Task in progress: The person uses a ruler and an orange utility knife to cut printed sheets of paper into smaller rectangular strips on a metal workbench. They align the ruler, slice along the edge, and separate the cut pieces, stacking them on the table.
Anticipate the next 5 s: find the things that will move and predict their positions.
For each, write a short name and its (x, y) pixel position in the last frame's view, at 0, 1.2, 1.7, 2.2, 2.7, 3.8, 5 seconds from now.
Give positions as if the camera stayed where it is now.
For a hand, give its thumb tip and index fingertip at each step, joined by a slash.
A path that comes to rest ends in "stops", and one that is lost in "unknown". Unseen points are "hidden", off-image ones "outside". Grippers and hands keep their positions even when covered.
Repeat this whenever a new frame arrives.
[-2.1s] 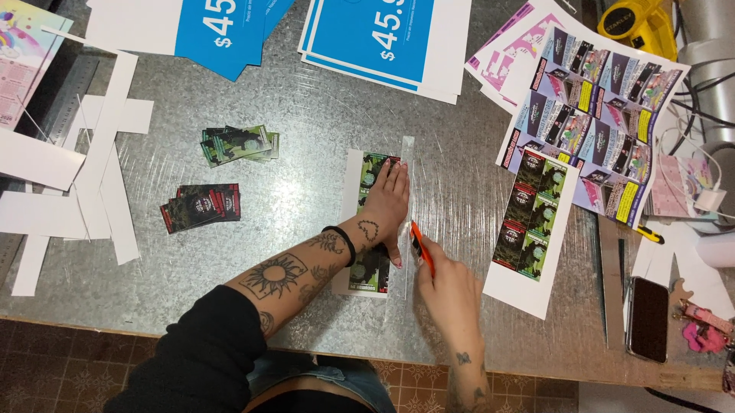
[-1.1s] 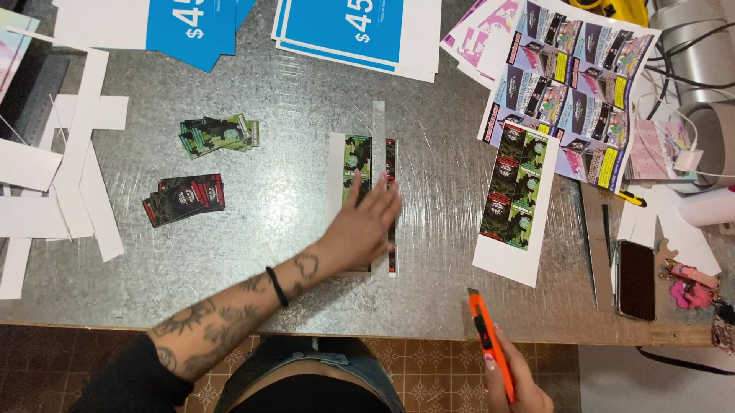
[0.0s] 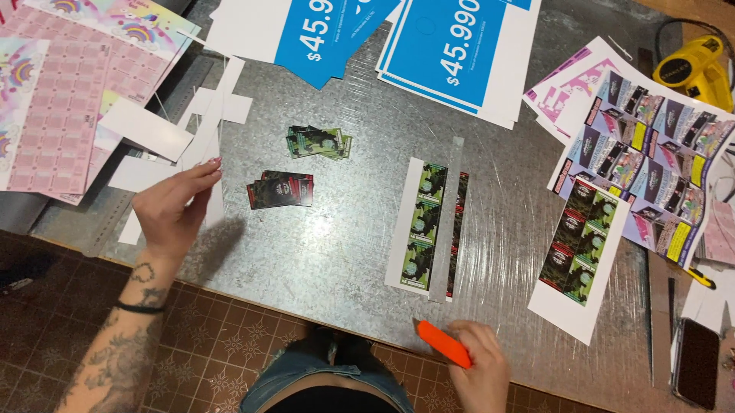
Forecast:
orange utility knife: (443, 343) (428, 363) (428, 361) (429, 363) (429, 363) outside (419, 367)
metal ruler: (447, 219) (446, 248) (449, 246) (450, 246) (450, 247) (517, 282) (444, 246)
red and green printed card sheet: (427, 228) (422, 231) (421, 230) (420, 230) (420, 229) (418, 223) (402, 226)
left hand: (215, 175)/(219, 175) (409, 154)/(404, 160) (421, 143)/(405, 154) (423, 140)/(406, 152) (438, 142)/(412, 152) (373, 200)/(365, 170) (416, 262)/(422, 213)
right hand: (454, 349)/(447, 339) (434, 354)/(440, 364) (427, 350)/(437, 362) (430, 350)/(439, 363) (428, 349)/(437, 359) (533, 380)/(529, 408) (431, 336)/(433, 339)

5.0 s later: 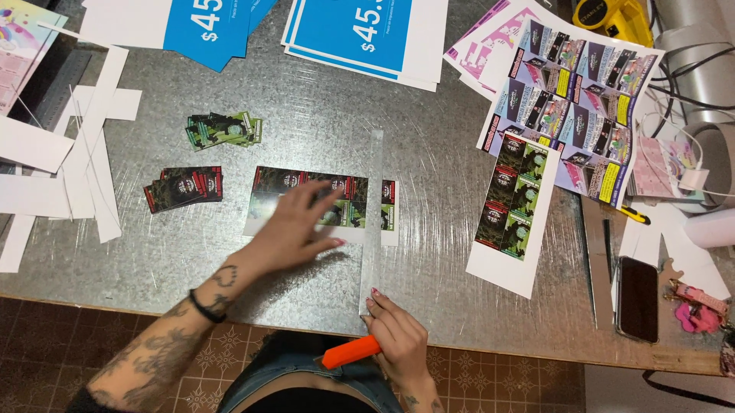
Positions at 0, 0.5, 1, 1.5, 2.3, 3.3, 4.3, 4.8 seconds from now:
orange utility knife: (353, 351) (366, 328) stops
metal ruler: (372, 221) (389, 208) stops
left hand: (343, 242)/(344, 190) (385, 228)/(394, 191) (387, 240)/(396, 191) (390, 239)/(395, 182) stops
right hand: (364, 317)/(366, 320) (376, 302)/(380, 304) (381, 304)/(386, 315) (372, 314)/(373, 284) stops

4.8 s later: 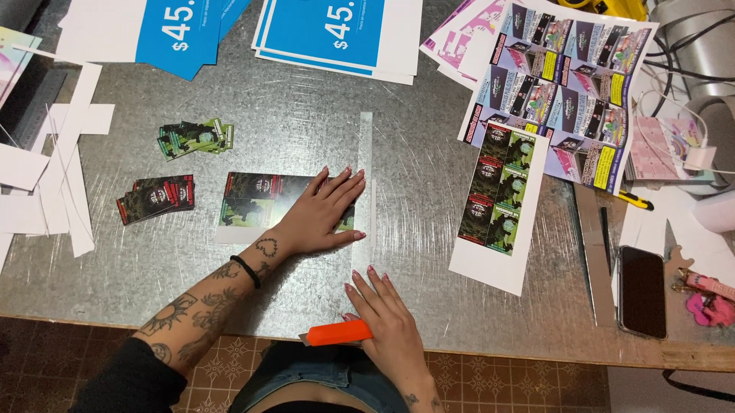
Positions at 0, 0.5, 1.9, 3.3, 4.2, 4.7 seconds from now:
orange utility knife: (339, 333) (339, 334) (381, 203) (388, 244) (372, 208) (379, 263)
right hand: (348, 316)/(345, 283) (348, 318)/(346, 284) (382, 223)/(384, 200) (399, 275)/(402, 237) (375, 230)/(372, 205) (383, 289)/(385, 254)

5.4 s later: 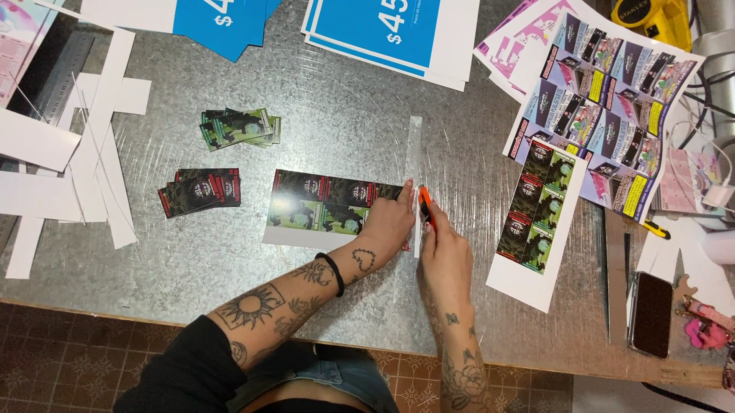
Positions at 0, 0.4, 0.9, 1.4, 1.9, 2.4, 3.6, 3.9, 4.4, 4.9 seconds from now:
orange utility knife: (427, 210) (428, 244) (426, 273) (430, 245) (427, 246) (437, 250) (443, 232) (429, 223) (436, 210) (421, 225)
metal ruler: (410, 204) (409, 206) (409, 205) (395, 202) (397, 207) (397, 207) (399, 198) stops
red and green printed card sheet: (341, 212) (341, 212) (341, 212) (341, 212) (347, 214) (352, 221) (323, 249) (330, 262) (333, 265) (360, 251)
left hand: (397, 235)/(406, 198) (405, 250)/(411, 194) (402, 248)/(410, 194) (399, 251)/(394, 192) (333, 224)/(318, 153) (329, 228)/(313, 164) (271, 245)/(276, 230) (292, 282)/(309, 254) (292, 290)/(305, 257) (328, 280)/(334, 246)
right hand: (432, 233)/(430, 206) (435, 264)/(430, 235) (434, 297)/(433, 267) (436, 270)/(440, 241) (429, 277)/(436, 244) (433, 282)/(445, 252) (405, 272)/(423, 266) (412, 272)/(421, 258) (406, 255)/(417, 233) (393, 262)/(397, 234)

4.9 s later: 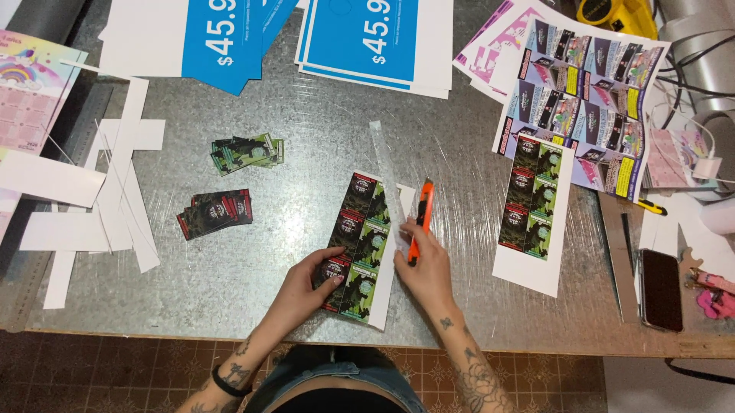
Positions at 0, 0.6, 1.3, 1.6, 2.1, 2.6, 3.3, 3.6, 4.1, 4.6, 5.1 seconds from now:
orange utility knife: (421, 220) (385, 264) (391, 290) (403, 312) stops
metal ruler: (393, 198) (354, 215) (370, 210) (370, 210) (370, 205) stops
red and green printed card sheet: (366, 250) (360, 216) stops
left hand: (339, 280)/(342, 248) (358, 254)/(339, 218) (369, 217)/(375, 182) (375, 226)/(372, 187) (374, 221)/(374, 173) stops
right hand: (399, 258)/(400, 231) (352, 314)/(364, 253) (353, 335)/(370, 275) (368, 340)/(381, 293) (363, 350)/(378, 297) stops

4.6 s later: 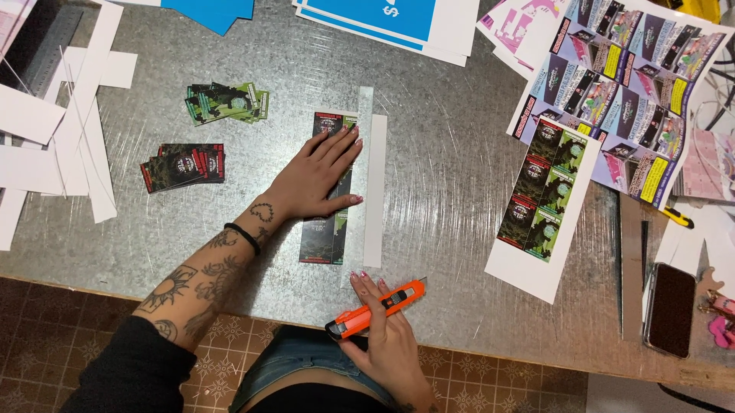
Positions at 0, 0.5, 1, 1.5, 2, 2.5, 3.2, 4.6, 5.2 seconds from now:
orange utility knife: (378, 309) (378, 309) (378, 309) (379, 310) (378, 309) (379, 310) (428, 260) (376, 152) (374, 258)
left hand: (361, 200)/(364, 142) (360, 200)/(363, 142) (361, 203)/(363, 142) (349, 240)/(361, 144) (352, 239)/(362, 143) (354, 245)/(365, 143) (358, 234)/(366, 138) (357, 231)/(370, 143) (360, 239)/(372, 142)
right hand: (333, 337)/(357, 287) (334, 337)/(358, 286) (335, 335)/(358, 285) (334, 335)/(358, 285) (338, 337)/(358, 282) (327, 343)/(357, 287) (408, 280)/(398, 259) (376, 168)/(378, 146) (372, 288)/(380, 254)

